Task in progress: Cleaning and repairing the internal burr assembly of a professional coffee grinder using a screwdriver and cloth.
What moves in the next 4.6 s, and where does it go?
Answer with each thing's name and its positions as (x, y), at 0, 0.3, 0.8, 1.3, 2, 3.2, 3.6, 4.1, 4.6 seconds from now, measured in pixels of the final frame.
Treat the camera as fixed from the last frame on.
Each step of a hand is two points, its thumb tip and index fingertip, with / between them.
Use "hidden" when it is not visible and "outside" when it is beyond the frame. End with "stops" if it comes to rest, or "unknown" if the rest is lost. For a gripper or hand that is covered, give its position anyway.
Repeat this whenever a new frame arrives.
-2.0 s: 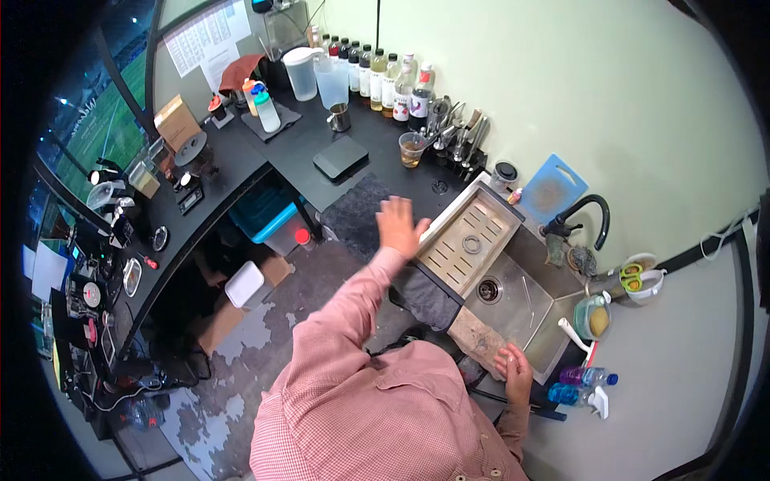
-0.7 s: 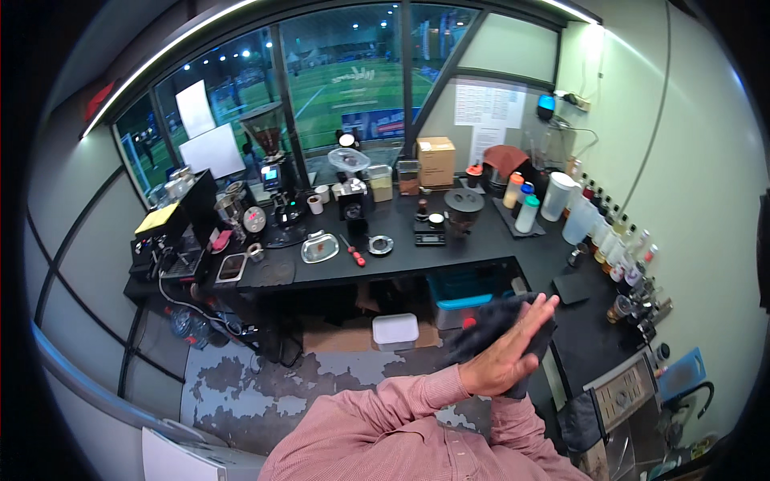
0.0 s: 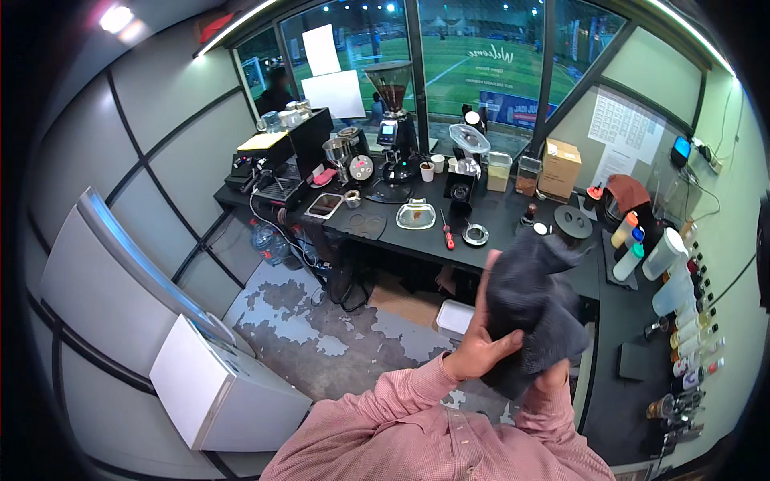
dark grey cloth: (533, 310) (513, 311) (438, 328) (357, 374) (340, 338) (269, 254) (267, 236) (240, 226) (258, 228)
left hand: (514, 328)/(499, 270) (513, 359)/(511, 325) (420, 339)/(449, 320) (373, 364)/(362, 334) (312, 325)/(307, 304) (261, 229)/(252, 213) (216, 215)/(218, 194) (189, 200)/(211, 173) (200, 199)/(235, 179)
right hand: (542, 336)/(521, 304) (508, 326)/(496, 314) (468, 366)/(453, 357) (362, 337)/(361, 337) (290, 305)/(276, 307) (248, 250)/(242, 245) (231, 226)/(236, 214) (197, 205)/(216, 177) (213, 212)/(229, 186)

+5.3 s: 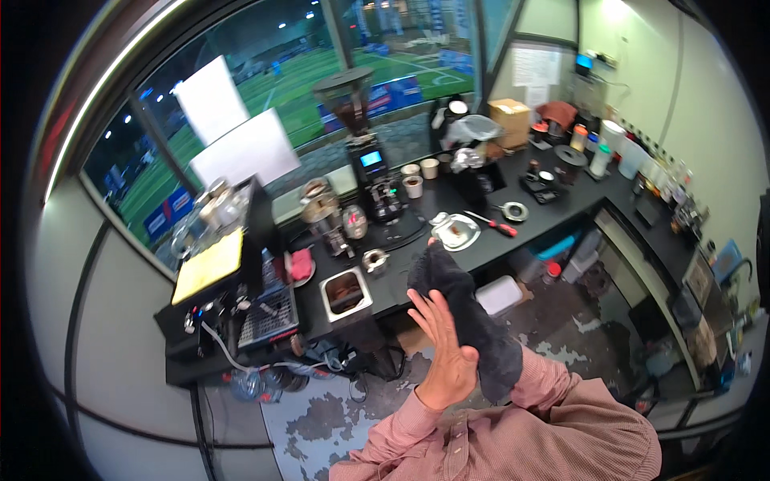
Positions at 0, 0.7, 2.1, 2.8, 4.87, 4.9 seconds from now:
dark grey cloth: (472, 319) (692, 233) (707, 218) (697, 218) (687, 255) (687, 255)
left hand: (484, 352)/(432, 294) (618, 245)/(624, 256) (674, 228)/(662, 229) (683, 233)/(669, 233) (596, 354)/(584, 345) (591, 357)/(581, 349)
right hand: (424, 335)/(421, 284) (599, 272)/(609, 240) (665, 256)/(673, 254) (658, 256)/(663, 245) (580, 315)/(576, 310) (574, 318)/(571, 314)

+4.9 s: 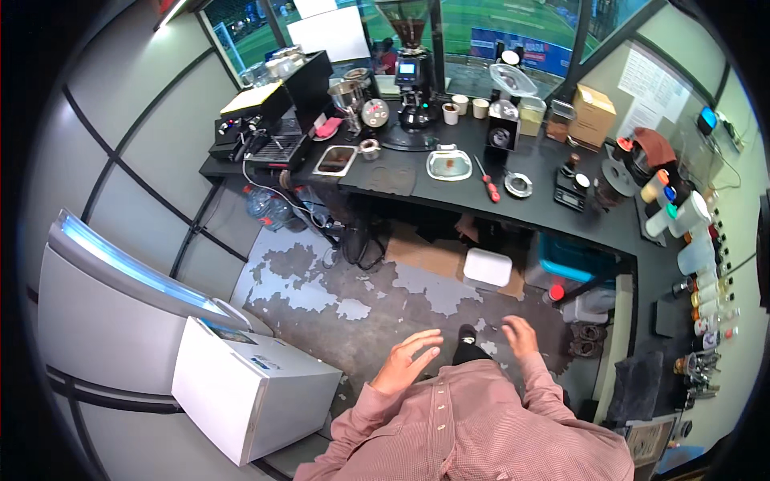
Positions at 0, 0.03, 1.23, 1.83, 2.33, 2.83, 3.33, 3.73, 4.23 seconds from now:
red and black screwdriver: (488, 184) (488, 184) (481, 175) (415, 80) (374, 65) (377, 70) (377, 69) (372, 75) (373, 77)
left hand: (439, 353)/(441, 334) (433, 350)/(435, 334) (360, 139)/(356, 131) (344, 113)/(327, 102) (325, 118)/(330, 103) (327, 124)/(331, 104) (326, 123)/(333, 105) (340, 122)/(339, 102) (339, 121)/(339, 108)
right hand: (505, 329)/(507, 321) (496, 325)/(498, 319) (495, 212)/(505, 205) (410, 72)/(423, 80) (366, 53)/(370, 53) (365, 55)/(370, 55) (365, 54)/(369, 53) (376, 57)/(377, 57) (375, 49)/(376, 49)

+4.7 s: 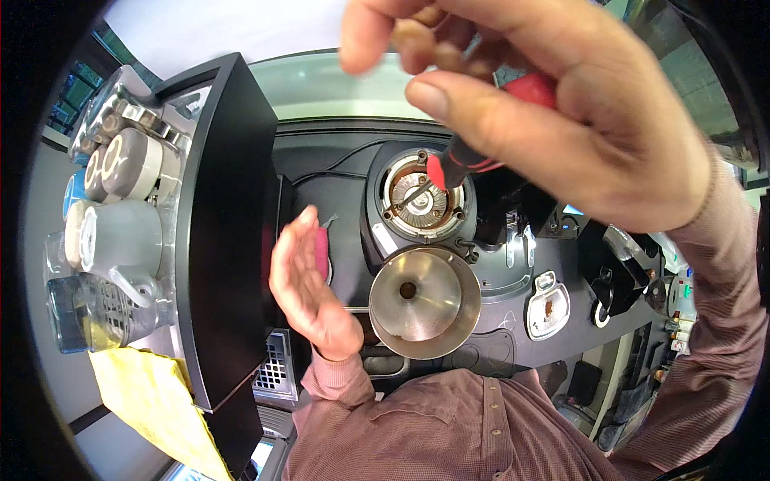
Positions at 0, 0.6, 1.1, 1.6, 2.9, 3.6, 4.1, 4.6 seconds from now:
red and black screwdriver: (463, 154) (431, 107) (390, 110) (399, 130) (398, 90) (382, 130) (402, 151) (402, 127)
left hand: (328, 313)/(280, 226) (426, 183)/(394, 139) (410, 175)/(362, 92) (400, 183)/(379, 127) (413, 183)/(391, 92) (412, 185)/(381, 113) (404, 188)/(385, 123) (402, 184)/(383, 120)
right hand: (597, 139)/(584, 119) (473, 178)/(458, 145) (517, 239)/(502, 206) (521, 242)/(506, 205) (550, 209)/(543, 174) (399, 162)/(371, 94) (409, 182)/(390, 73) (396, 168)/(387, 69)

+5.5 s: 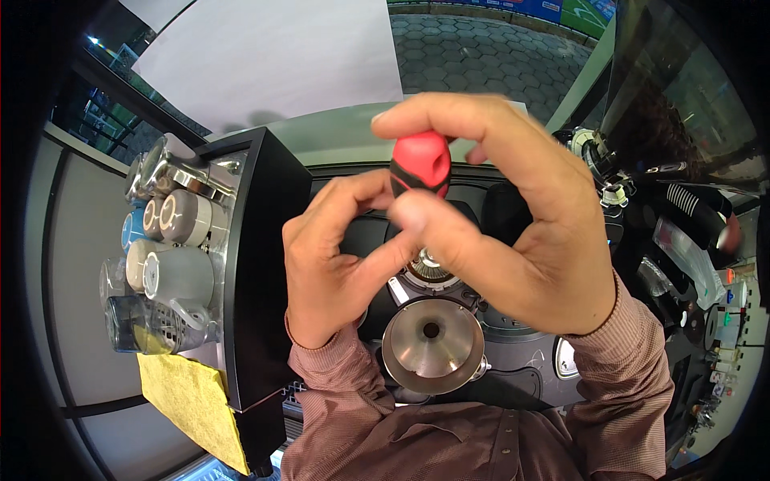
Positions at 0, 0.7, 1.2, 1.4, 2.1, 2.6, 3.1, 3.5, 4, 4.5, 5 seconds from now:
red and black screwdriver: (420, 172) (402, 207) (259, 275) (259, 298) (268, 353) (262, 362) (251, 348) (237, 370) (244, 352) (334, 239) (420, 178)
small metal screw: hidden hidden hidden hidden (413, 253) (546, 288) (581, 342) hidden hidden hidden hidden
left hand: (416, 236)/(395, 184) (430, 244)/(399, 193) (305, 273)/(235, 221) (278, 305)/(217, 243) (308, 352)/(236, 306) (274, 374)/(221, 327) (248, 362)/(217, 326) (234, 383)/(203, 346) (235, 366)/(206, 332) (395, 261)/(363, 216) (432, 222)/(417, 181)
right hand: (421, 213)/(393, 126) (437, 252)/(435, 248) (421, 258)/(423, 256) (422, 251)/(421, 246) (420, 251)/(426, 245) (565, 302)/(570, 287) (577, 352)/(580, 348) (585, 340)/(589, 337) (597, 343)/(598, 342) (585, 355)/(586, 339) (451, 237)/(436, 98)

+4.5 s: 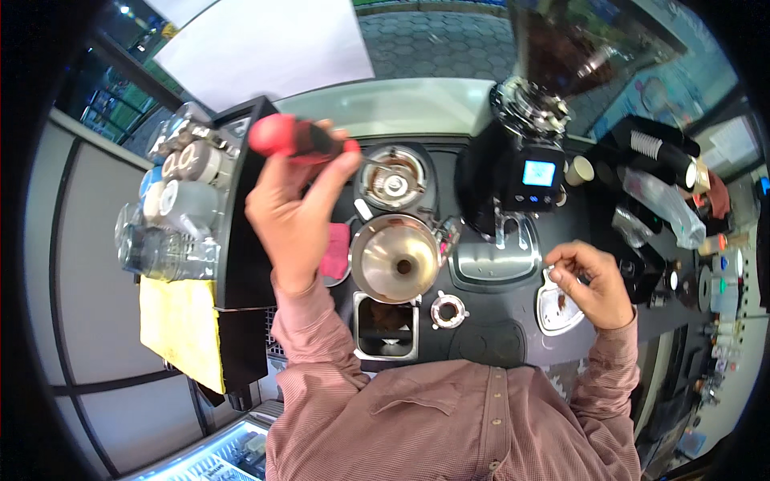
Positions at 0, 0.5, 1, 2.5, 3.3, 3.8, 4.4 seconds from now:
red and black screwdriver: (307, 142) (371, 111) (371, 110) (382, 107) (398, 102) stops
left hand: (349, 159)/(326, 127) (382, 141)/(370, 113) (388, 139)/(373, 108) (408, 138)/(377, 115) (412, 140)/(395, 108) (420, 138)/(405, 103) (422, 138)/(399, 99)
right hand: (551, 275)/(550, 259) (375, 123)/(353, 43) (370, 104)/(345, 75) (386, 99)/(345, 75) (380, 98)/(370, 59) (387, 97)/(372, 59) (382, 93)/(368, 45)

